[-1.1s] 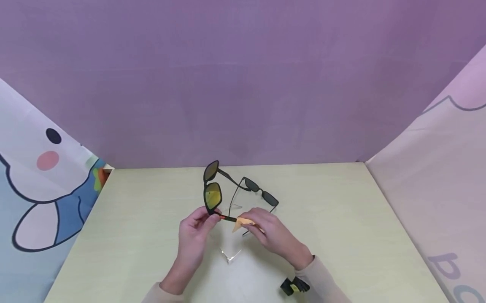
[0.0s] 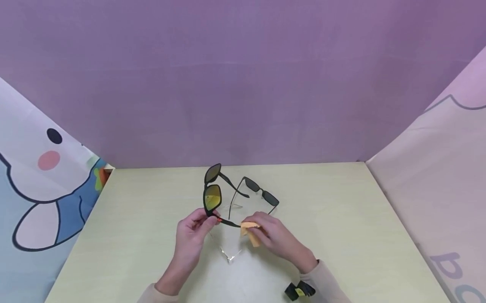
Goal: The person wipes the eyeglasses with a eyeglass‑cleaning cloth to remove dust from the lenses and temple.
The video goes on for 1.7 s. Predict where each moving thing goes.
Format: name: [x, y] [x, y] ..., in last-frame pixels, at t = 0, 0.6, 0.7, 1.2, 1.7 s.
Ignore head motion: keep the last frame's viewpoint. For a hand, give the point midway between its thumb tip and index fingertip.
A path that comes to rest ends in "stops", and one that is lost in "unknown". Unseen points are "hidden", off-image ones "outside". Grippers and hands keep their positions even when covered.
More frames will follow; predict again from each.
black sunglasses with yellow mirrored lenses: [211, 185] [217, 186] stops
orange cleaning cloth: [251, 231] [243, 232] [241, 232] [236, 229] [239, 228]
left hand: [216, 217] [220, 219] [220, 219] [227, 223] [228, 222]
right hand: [243, 228] [237, 228] stops

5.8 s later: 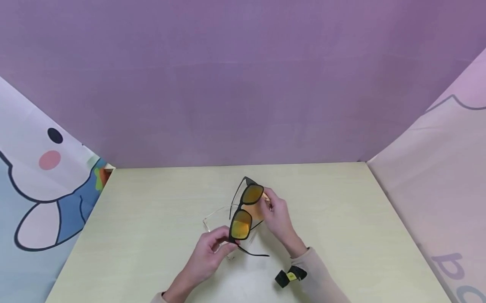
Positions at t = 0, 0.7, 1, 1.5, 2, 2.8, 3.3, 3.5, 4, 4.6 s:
black sunglasses with yellow mirrored lenses: [246, 208] [245, 211] [241, 210] [233, 203] [244, 206] [247, 211] [245, 209] [247, 208] [250, 211] [254, 216]
orange cleaning cloth: [257, 208] [258, 207] [260, 201] [260, 204] [263, 205] [267, 202] [264, 206] [264, 206] [270, 198] [260, 190]
left hand: [237, 245] [235, 243] [228, 236] [219, 234] [229, 235] [232, 238] [230, 237] [232, 237] [235, 239] [238, 243]
right hand: [256, 196] [256, 194] [257, 191] [258, 196] [261, 196] [262, 194] [261, 198] [263, 196] [267, 192] [267, 191]

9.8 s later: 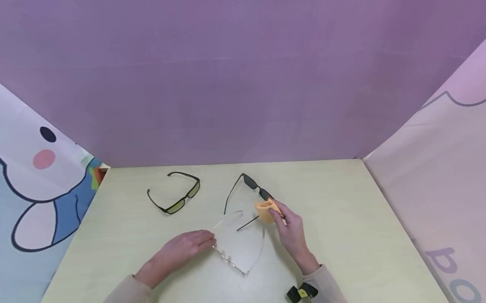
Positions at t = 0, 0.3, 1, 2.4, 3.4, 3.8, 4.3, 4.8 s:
orange cleaning cloth: [267, 210] [273, 205] [261, 215] [249, 220] [247, 218] [244, 223] stops
clear thin-framed eyeglasses: [227, 259] [237, 257] [244, 212] [254, 203] [250, 201] [243, 201] [246, 203] [242, 200]
left hand: [204, 243] [211, 250] [228, 240] [241, 234] [239, 233] [237, 231] stops
right hand: [269, 206] [277, 202] [267, 208] [247, 214] [245, 218] [239, 226] [241, 227] [244, 222]

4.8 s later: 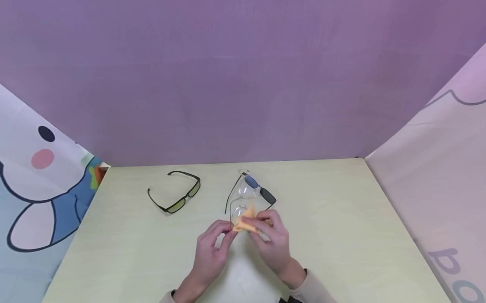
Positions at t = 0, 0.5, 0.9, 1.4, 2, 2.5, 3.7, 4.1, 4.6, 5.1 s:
right hand: [246, 222] [244, 218] [246, 219] [243, 225] [246, 217] [243, 220] [243, 216] [237, 228] [245, 217] [238, 227]

